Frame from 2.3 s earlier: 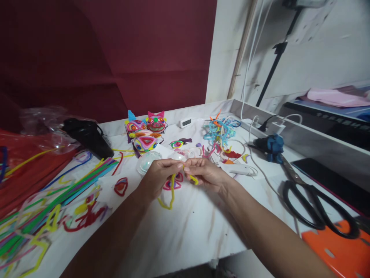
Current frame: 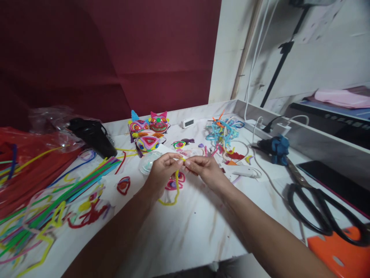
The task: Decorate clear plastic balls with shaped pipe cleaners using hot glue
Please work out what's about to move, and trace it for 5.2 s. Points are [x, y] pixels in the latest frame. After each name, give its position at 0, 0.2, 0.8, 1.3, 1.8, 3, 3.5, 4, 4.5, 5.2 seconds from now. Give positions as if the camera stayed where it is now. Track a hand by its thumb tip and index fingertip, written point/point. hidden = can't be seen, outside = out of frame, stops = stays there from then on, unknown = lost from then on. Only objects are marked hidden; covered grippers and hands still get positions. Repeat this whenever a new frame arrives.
yellow pipe cleaner: [177, 178] [179, 174] [179, 177] [184, 170] [186, 168] [189, 168] [182, 164] [183, 181] [188, 185] [188, 180]
left hand: [185, 161]/[182, 160] [184, 160]/[183, 166] [188, 166]/[186, 174] [187, 169]/[187, 173] [189, 168]/[187, 173] [188, 174]/[188, 176] [185, 168]/[181, 164] [179, 156]/[181, 163] [180, 164]/[175, 168] [177, 166]/[176, 168]
right hand: [184, 162]/[184, 168] [187, 158]/[186, 164] [189, 160]/[188, 165] [191, 161]/[189, 164] [192, 159]/[191, 162] [191, 158]/[193, 162] [185, 170]/[189, 170] [187, 172]/[189, 175] [187, 179]/[187, 180] [184, 177]/[186, 176]

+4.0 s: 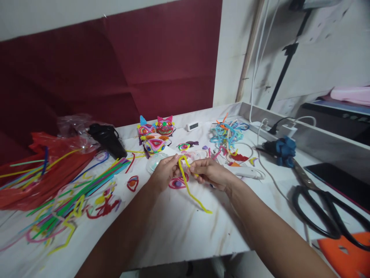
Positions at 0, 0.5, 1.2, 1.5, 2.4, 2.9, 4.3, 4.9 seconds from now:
yellow pipe cleaner: [185, 179] [190, 183] [190, 178] [190, 177] [183, 192] [190, 187] [185, 182] [179, 171]
left hand: [181, 156]/[184, 163] [183, 163]/[179, 167] [179, 165]/[179, 167] [179, 164]/[178, 166] [186, 169]/[182, 171] [185, 167]/[183, 172] [187, 170]/[185, 173] [183, 165]/[180, 170]
right hand: [188, 170]/[191, 173] [189, 177]/[189, 178] [186, 174]/[189, 175] [187, 169]/[191, 173] [185, 172]/[189, 173] [185, 172]/[189, 173] [187, 169]/[191, 170] [182, 181]/[186, 179]

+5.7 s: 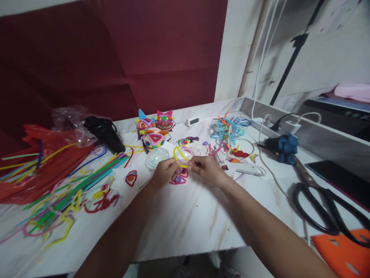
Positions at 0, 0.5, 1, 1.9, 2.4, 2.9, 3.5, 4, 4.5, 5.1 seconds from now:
yellow pipe cleaner: [178, 161] [179, 161] [182, 166] [182, 168] [181, 168] [181, 167] [182, 167] [183, 166] stops
left hand: [181, 162]/[179, 172] [182, 164]/[179, 173] [184, 167]/[180, 177] [185, 164]/[185, 161] [186, 162]/[185, 166] [185, 163]/[184, 165] [184, 163]/[186, 160] [188, 166]/[184, 165] stops
right hand: [189, 168]/[190, 170] [189, 167]/[189, 159] [188, 166]/[190, 168] [185, 167]/[189, 169] [187, 166]/[188, 167] [186, 166]/[188, 168] [187, 167]/[189, 169] [186, 166]/[188, 166] stops

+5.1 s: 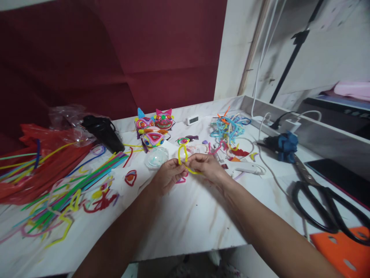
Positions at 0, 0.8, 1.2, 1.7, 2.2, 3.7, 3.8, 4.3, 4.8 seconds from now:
yellow pipe cleaner: [183, 163] [186, 166] [185, 165] [185, 156] [187, 166] [187, 168] [186, 167] [183, 169] [180, 175]
left hand: [188, 166]/[183, 165] [188, 164]/[185, 166] [186, 161]/[184, 164] [185, 160]/[182, 164] [186, 169]/[186, 163] [185, 161]/[186, 166] [184, 160]/[185, 164] [183, 160]/[185, 160] [182, 158]/[182, 162]
right hand: [187, 165]/[187, 163] [187, 164]/[191, 163] [186, 165]/[191, 164] [182, 172]/[189, 165] [187, 167]/[190, 163] [186, 157]/[191, 161] [188, 155]/[191, 159] [191, 153]/[194, 156] [185, 165]/[190, 168]

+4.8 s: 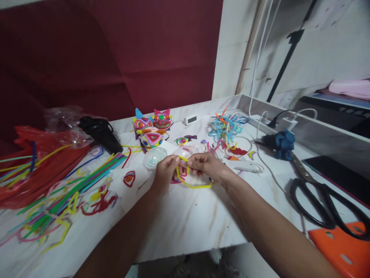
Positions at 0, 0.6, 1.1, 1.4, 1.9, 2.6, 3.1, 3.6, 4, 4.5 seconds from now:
yellow pipe cleaner: [179, 175] [180, 177] [177, 178] [175, 184] [167, 173] [150, 184] [139, 188] [100, 177] [107, 176] [110, 175]
pink pipe cleaner eye with loose end: [176, 179] [176, 179] [176, 179] [176, 179] [176, 179] [176, 179] [176, 179] [176, 179] [176, 179] [179, 172]
pink teardrop pipe cleaner eye: [182, 171] [182, 171] [182, 171] [182, 171] [182, 171] [182, 171] [182, 171] [181, 170] [186, 173] [190, 173]
left hand: [180, 158]/[181, 162] [182, 159]/[182, 161] [181, 161]/[181, 163] [182, 161]/[179, 164] [168, 175]/[168, 182] [135, 188]/[141, 190] [116, 191]/[126, 190] [87, 184]/[91, 183] [126, 176]/[127, 172] [180, 184]/[184, 176]
right hand: [184, 165]/[188, 168] [183, 168]/[187, 169] [189, 164]/[188, 164] [191, 159]/[189, 163] [189, 169]/[188, 173] [185, 177]/[186, 182] [181, 180]/[183, 186] [187, 177]/[185, 174] [188, 178]/[191, 178] [193, 174]/[194, 172]

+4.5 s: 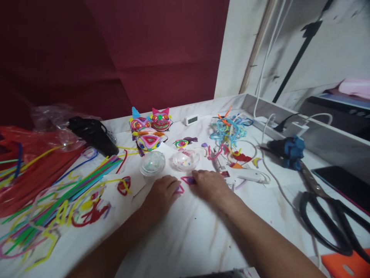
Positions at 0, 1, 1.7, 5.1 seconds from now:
clear plastic ball with colored specks: [184, 160] [179, 156] [174, 184] [175, 218]
pink pipe cleaner eye with loose end: [177, 189] [174, 193] hidden [167, 191]
pink teardrop pipe cleaner eye: [189, 181] [196, 184] stops
left hand: [179, 194]/[182, 184] [176, 197]/[178, 186] [161, 178]/[170, 169] [159, 185]/[167, 183]
right hand: [193, 183]/[194, 180] [192, 168]/[190, 170] [192, 165]/[192, 162] [213, 192]/[202, 188]

